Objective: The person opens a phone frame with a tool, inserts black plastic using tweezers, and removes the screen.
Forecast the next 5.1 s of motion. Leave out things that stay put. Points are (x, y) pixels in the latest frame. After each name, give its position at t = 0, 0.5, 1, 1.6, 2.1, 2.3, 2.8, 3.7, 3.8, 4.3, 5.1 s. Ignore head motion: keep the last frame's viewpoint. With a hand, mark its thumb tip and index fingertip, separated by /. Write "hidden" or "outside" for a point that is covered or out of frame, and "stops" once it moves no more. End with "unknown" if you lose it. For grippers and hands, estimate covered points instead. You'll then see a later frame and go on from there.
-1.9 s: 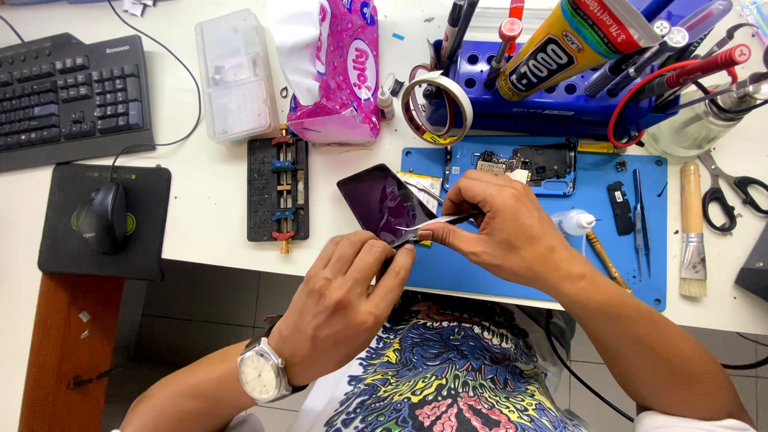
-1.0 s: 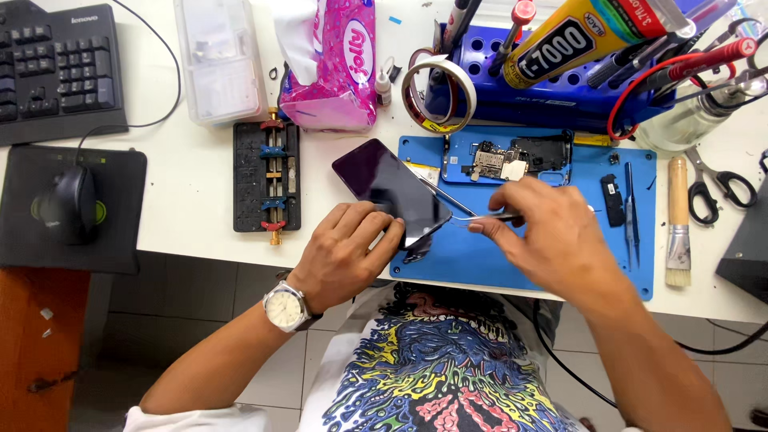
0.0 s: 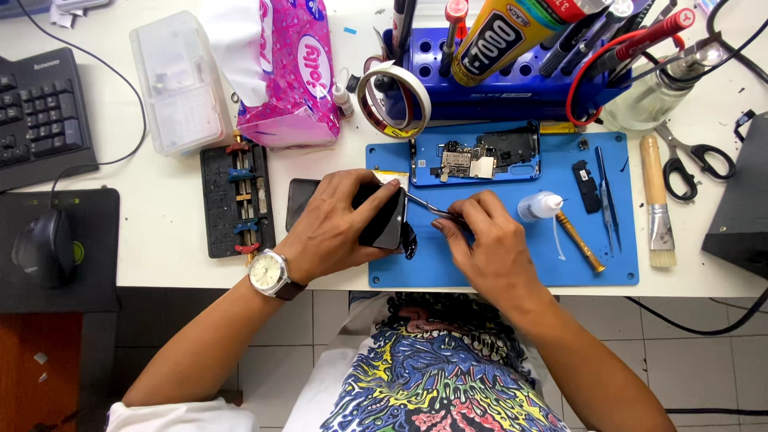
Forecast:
black phone screen with frame: (347, 214) (366, 204) (360, 218) (381, 203) (397, 211) (394, 219) (390, 209) (396, 215) (393, 216) (402, 218) (403, 217)
thin black plastic piece: (409, 241) (455, 195) (460, 219) (453, 198) (443, 180) (440, 179) (431, 189) (437, 203) (430, 204) (439, 203) (450, 192)
left hand: (393, 244)/(398, 179) (411, 215)/(411, 149) (407, 224)/(405, 151) (419, 209)/(386, 133) (424, 239)/(380, 130) (396, 195)/(351, 123) (345, 154)/(369, 170) (376, 169)/(384, 146) (396, 174)/(404, 151) (428, 187)/(420, 161) (446, 150)/(419, 151)
right hand: (438, 218)/(449, 214) (451, 194)/(448, 190) (445, 207)/(441, 214) (441, 191)/(438, 194) (438, 171)/(437, 174) (437, 170)/(436, 173) (429, 184)/(427, 194) (427, 194)/(429, 198) (424, 200)/(424, 204) (430, 203)/(428, 208) (438, 189)/(439, 200)

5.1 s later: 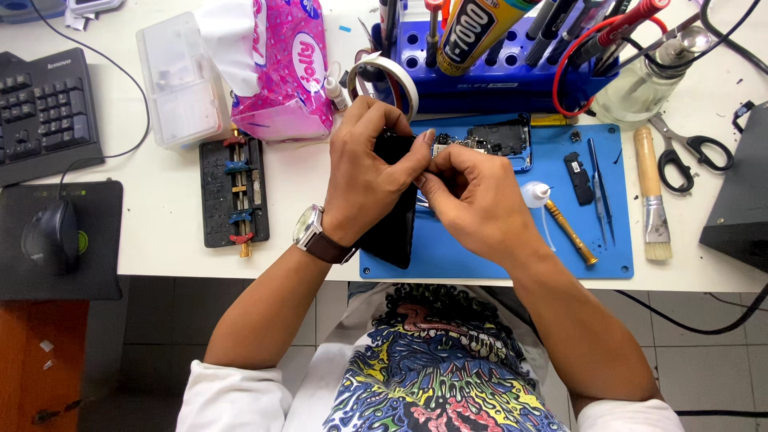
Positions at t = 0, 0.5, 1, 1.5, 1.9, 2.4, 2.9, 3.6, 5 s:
black phone screen with frame: (390, 200) (399, 184) (391, 183) (376, 184) (375, 187) (383, 200) (382, 207) (405, 216) (411, 219)
thin black plastic piece: (437, 176) (439, 174) (440, 170) (420, 155) (419, 156) (428, 171) (431, 170) stops
small translucent dropper bottle: (533, 194) (533, 194) (533, 194) (533, 194) (533, 194) (533, 194) (533, 194) (533, 194) (467, 216)
left hand: (431, 133)/(405, 135) (444, 145)/(418, 154) (351, 136)/(390, 108) (344, 116)/(408, 101) (346, 123)/(402, 106) (362, 131)/(412, 118) (367, 142)/(419, 130) (377, 148)/(425, 126) (386, 151)/(428, 130)
right hand: (427, 175)/(427, 186) (444, 177)/(436, 193) (440, 165)/(432, 175) (418, 154)/(413, 158) (416, 149)/(411, 160) (420, 167)/(415, 177) (422, 179)/(424, 183) (511, 206)/(541, 185) (444, 221)/(465, 197)

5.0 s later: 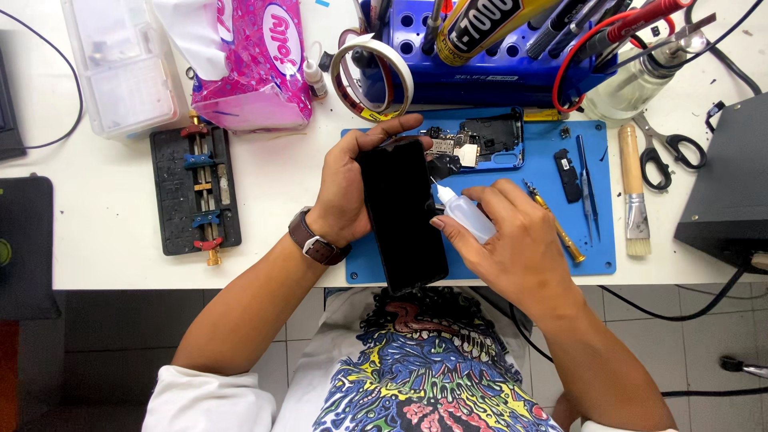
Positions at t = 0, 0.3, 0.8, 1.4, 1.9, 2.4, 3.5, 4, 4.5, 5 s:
black phone screen with frame: (402, 216) (403, 217) (404, 216) (399, 218) (385, 211) (377, 208) (352, 195) (361, 218) (374, 228) (380, 241)
thin black plastic piece: (443, 167) (443, 167) (443, 167) (443, 167) (443, 167) (419, 161) (414, 178) (435, 171) (446, 215) (452, 236)
small translucent dropper bottle: (466, 215) (470, 216) (476, 220) (499, 184) (509, 182) stops
left hand: (376, 142)/(420, 119) (377, 142)/(420, 119) (375, 142)/(421, 119) (377, 146)/(426, 126) (353, 136)/(406, 113) (346, 134)/(396, 111) (315, 119)/(359, 72) (353, 162)/(386, 78) (376, 218)/(386, 91) (388, 244)/(393, 109)
right hand: (440, 220)/(461, 194) (441, 221)/(463, 195) (447, 226)/(466, 200) (485, 192)/(505, 166) (434, 213)/(457, 169) (399, 159)/(399, 171) (404, 180)/(399, 188) (419, 177)/(420, 171) (430, 200)/(425, 194) (449, 220)/(430, 212)

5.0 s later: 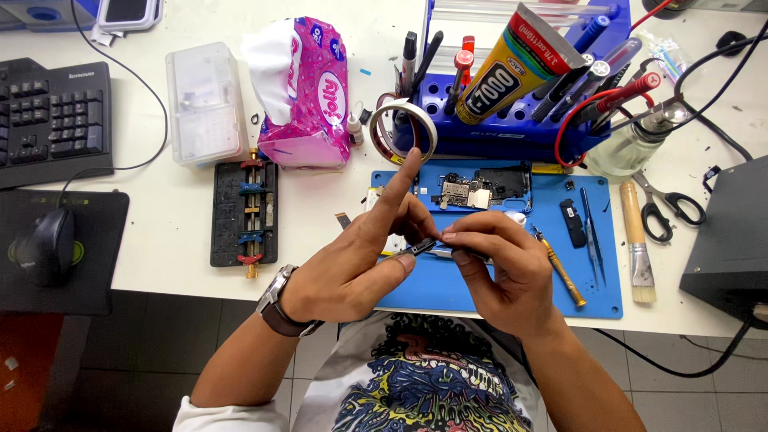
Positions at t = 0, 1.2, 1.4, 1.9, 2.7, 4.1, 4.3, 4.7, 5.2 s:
black phone screen with frame: (402, 256) (395, 256) (396, 256) (399, 250) (369, 245) (317, 249) (316, 245) stops
thin black plastic piece: (458, 248) (439, 249) (441, 251) (435, 249) (405, 230) hidden hidden hidden (360, 257)
left hand: (408, 260)/(419, 155) (404, 262)/(402, 150) (404, 261)/(402, 153) (403, 256)/(401, 148) (354, 236)/(358, 154) (300, 238)/(354, 218) (301, 235)/(355, 213) (296, 232)/(356, 211) (288, 223)/(347, 196)
right hand: (459, 247)/(444, 240) (447, 246)/(434, 243) (445, 248)/(434, 246) (446, 240)/(428, 235) (399, 236)/(395, 232) (361, 239)/(374, 254) (364, 238)/(376, 251) (371, 244)/(380, 257) (371, 252)/(384, 265)

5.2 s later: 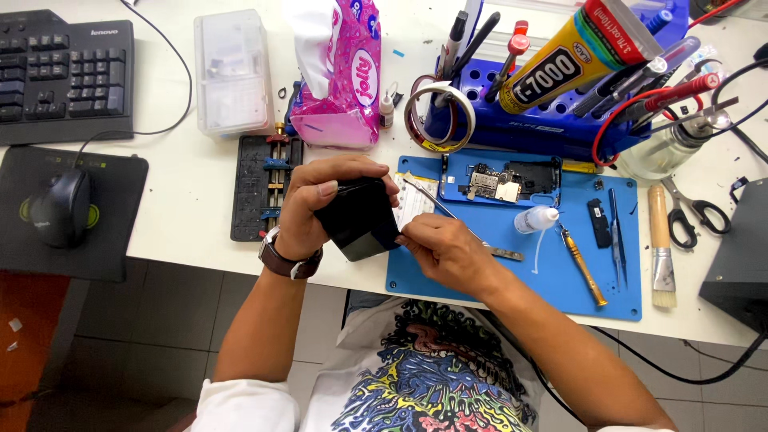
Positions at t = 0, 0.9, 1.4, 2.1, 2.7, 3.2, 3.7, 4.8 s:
black phone screen with frame: (356, 217) (387, 215) (433, 240) (445, 214) (438, 236) (432, 239) (422, 242) (433, 245)
thin black plastic piece: (402, 238) (425, 241) (485, 212) (499, 214) (503, 226) (499, 225) (499, 228) (502, 232)
left hand: (336, 196)/(394, 174) (365, 157)/(427, 140) (450, 186)/(492, 183) (464, 251)/(436, 162) (453, 266)/(460, 188) (451, 274)/(447, 196) (445, 274)/(439, 196) (460, 265)/(463, 200)
right hand: (401, 235)/(413, 250) (415, 239)/(423, 249) (469, 216)/(465, 225) (489, 213)/(480, 231) (500, 214)/(493, 232) (492, 210)/(489, 229) (481, 220)/(477, 224) (487, 220)/(485, 227)

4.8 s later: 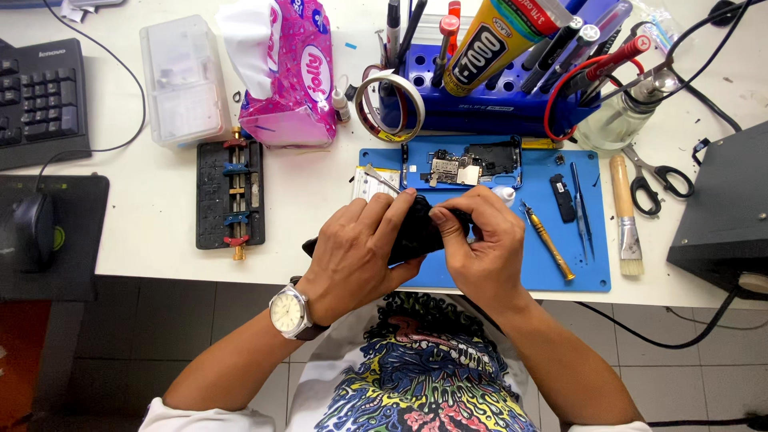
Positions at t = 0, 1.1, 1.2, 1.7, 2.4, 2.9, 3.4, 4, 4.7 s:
black phone screen with frame: (390, 235) (399, 245) (399, 246) (391, 272) (372, 231) (333, 198) (345, 198) (347, 202) (352, 201)
thin black plastic piece: (451, 216) (455, 212) (455, 208) (453, 215) (452, 224) (422, 226) (424, 238) (421, 239) (427, 221)
left hand: (421, 253)/(413, 187) (420, 261)/(427, 200) (414, 261)/(433, 191) (410, 292)/(455, 232) (398, 275)/(354, 172) (248, 185)/(341, 149) (276, 172)/(371, 170) (287, 180)/(375, 180) (281, 185)/(366, 167)
right hand: (436, 205)/(435, 212) (443, 200)/(443, 210) (440, 198)/(440, 208) (443, 233)/(440, 247) (433, 234)/(433, 224) (408, 224)/(403, 225) (407, 235)/(406, 243) (405, 227)/(404, 242) (479, 211)/(529, 176)

